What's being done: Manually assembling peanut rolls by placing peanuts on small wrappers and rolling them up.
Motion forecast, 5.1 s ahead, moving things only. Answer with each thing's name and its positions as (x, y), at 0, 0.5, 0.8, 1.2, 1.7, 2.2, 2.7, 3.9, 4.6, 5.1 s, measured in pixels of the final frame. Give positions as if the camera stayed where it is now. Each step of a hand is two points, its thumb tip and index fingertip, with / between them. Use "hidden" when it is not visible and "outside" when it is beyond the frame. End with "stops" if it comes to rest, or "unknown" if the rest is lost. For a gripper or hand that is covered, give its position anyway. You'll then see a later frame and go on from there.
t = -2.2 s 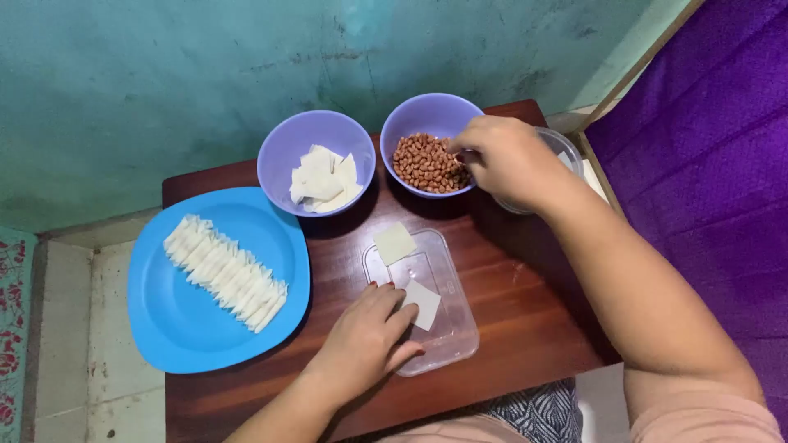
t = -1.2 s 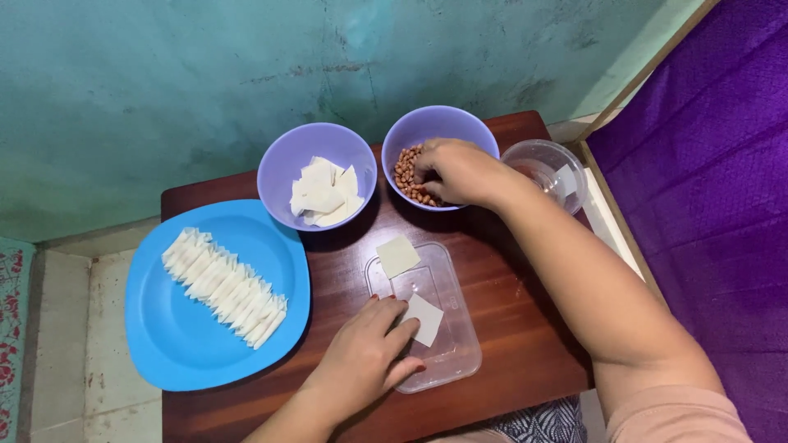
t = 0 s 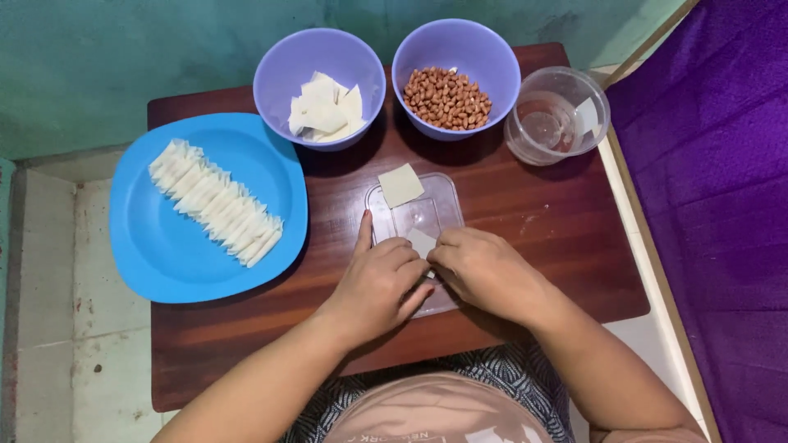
white square wrapper for a peanut roll: (421, 245) (422, 245) (421, 243) (422, 242) (422, 241) (422, 246) (423, 242) (423, 249) (423, 249) (431, 259)
left hand: (432, 284)/(426, 265) (427, 271)/(422, 264) stops
right hand: (440, 268)/(441, 268) (441, 273)/(431, 266) (438, 269)/(433, 266) (438, 269)/(433, 267) (435, 262)/(439, 264) (441, 259)/(437, 259) (438, 263)/(433, 261) (436, 271)/(436, 262) (436, 260)/(436, 262) (450, 255)/(429, 254)

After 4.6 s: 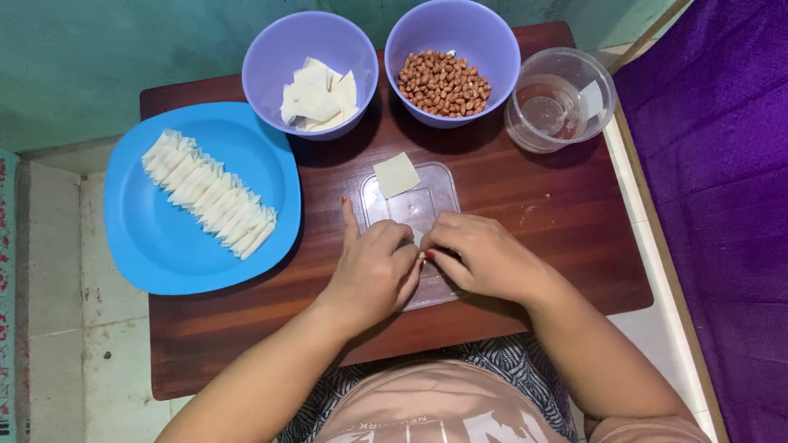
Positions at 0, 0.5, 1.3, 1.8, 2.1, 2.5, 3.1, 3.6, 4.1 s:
right hand: (432, 252)/(432, 254) (446, 247)/(425, 246) (432, 255)/(433, 253) (442, 248)/(430, 245) (451, 245)/(427, 242) (445, 246)/(428, 236) (434, 252)/(436, 246) stops

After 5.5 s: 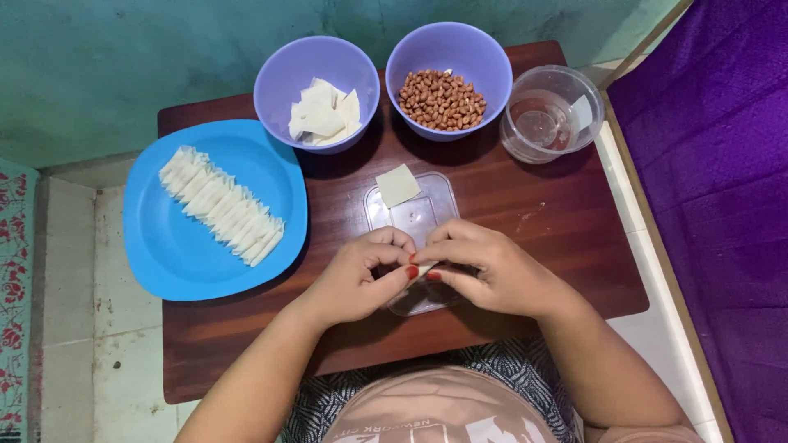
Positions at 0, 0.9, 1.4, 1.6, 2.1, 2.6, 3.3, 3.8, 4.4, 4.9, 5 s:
white square wrapper for a peanut roll: (421, 269) (424, 256) (400, 250) (259, 221) (251, 236) (253, 233) (254, 237) hidden hidden hidden hidden
small stack of square wrappers: (398, 186) (398, 186) (398, 186) (398, 186) (398, 186) (398, 186) (398, 186) (398, 186) (395, 184) (401, 162) (402, 164)
left hand: (414, 276)/(414, 282) (414, 269)/(421, 255) (390, 256)/(395, 249) (259, 226)/(265, 221) (240, 241)/(246, 236) (242, 241)/(251, 233) (242, 246)/(248, 237) (327, 229)/(336, 222) (393, 192)/(377, 184) (402, 178)/(396, 175) (407, 178)/(400, 179)
right hand: (434, 272)/(416, 259) (428, 262)/(425, 259) (423, 258)/(417, 244) (425, 257)/(420, 240) (419, 260)/(413, 253) (420, 261)/(412, 257) (421, 262)/(415, 259) (435, 254)/(427, 250) (405, 184)/(402, 169) (412, 182)/(410, 172) (410, 185)/(407, 175)

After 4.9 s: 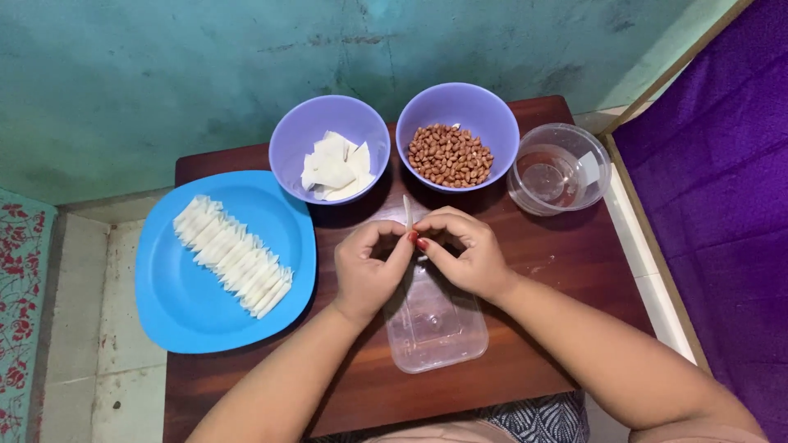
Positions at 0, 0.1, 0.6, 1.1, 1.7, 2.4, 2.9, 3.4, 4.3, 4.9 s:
small stack of square wrappers: (409, 218) (410, 219) (418, 230) (416, 228) (415, 222) (416, 224) (415, 235) (414, 236) (389, 226) (405, 232)
thin white square wrapper: hidden hidden hidden hidden hidden hidden hidden hidden (420, 234) (418, 321)
left hand: (410, 236)/(404, 233) (415, 236)/(408, 237) (412, 237)/(415, 232) (415, 242)/(420, 219) (416, 242)/(418, 216) (418, 243)/(421, 218) (411, 240)/(413, 216) (417, 248)/(418, 221) (372, 229)/(375, 204) (381, 232)/(392, 220)
right hand: (419, 240)/(418, 229) (418, 243)/(415, 233) (424, 236)/(420, 232) (423, 249)/(419, 221) (424, 248)/(417, 215) (424, 245)/(419, 216) (431, 243)/(421, 218) (423, 245)/(422, 208) (441, 241)/(436, 209) (430, 308)/(415, 301)

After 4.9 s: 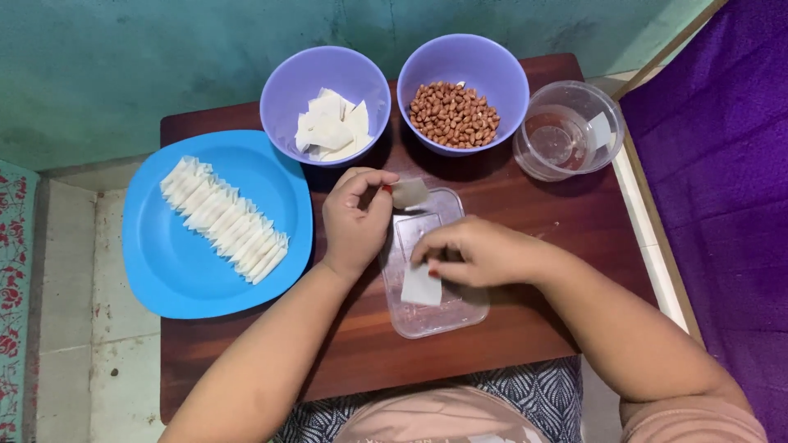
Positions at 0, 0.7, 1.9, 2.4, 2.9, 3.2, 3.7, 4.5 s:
small stack of square wrappers: (409, 193) (418, 189) (428, 202) (425, 204) (410, 206) (408, 200) (408, 202) (404, 196)
thin white square wrapper: (421, 284) (429, 263) stops
left hand: (384, 192)/(396, 180) (412, 196)/(411, 184) (424, 201)/(426, 195) (419, 205)/(416, 187) (426, 201)/(419, 197) (428, 198)/(416, 190) (420, 192)/(417, 186) (423, 199)/(414, 182)
right hand: (434, 271)/(419, 264) (431, 205)/(426, 195) (433, 201)/(431, 199) (434, 202)/(429, 199) (439, 202)/(429, 197) (436, 204)/(434, 180) (436, 213)/(434, 167) (437, 214)/(435, 165)

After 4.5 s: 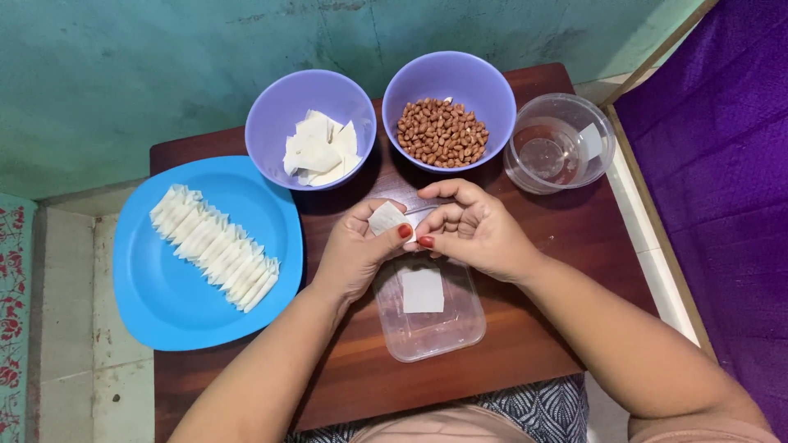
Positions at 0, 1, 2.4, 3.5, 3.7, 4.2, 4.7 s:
small stack of square wrappers: (392, 223) (391, 223) (392, 226) (410, 220) (409, 218) (411, 222) (414, 227)
left hand: (411, 226)/(403, 207) (416, 226)/(406, 206) (420, 226)/(406, 206) (409, 234)/(412, 231) (408, 234)/(412, 231) (408, 230)/(414, 230) (408, 237)/(408, 238)
right hand: (426, 241)/(422, 191) (423, 238)/(420, 191) (426, 235)/(421, 192) (427, 227)/(422, 200) (427, 229)/(421, 202) (419, 240)/(427, 184) (433, 224)/(435, 185)

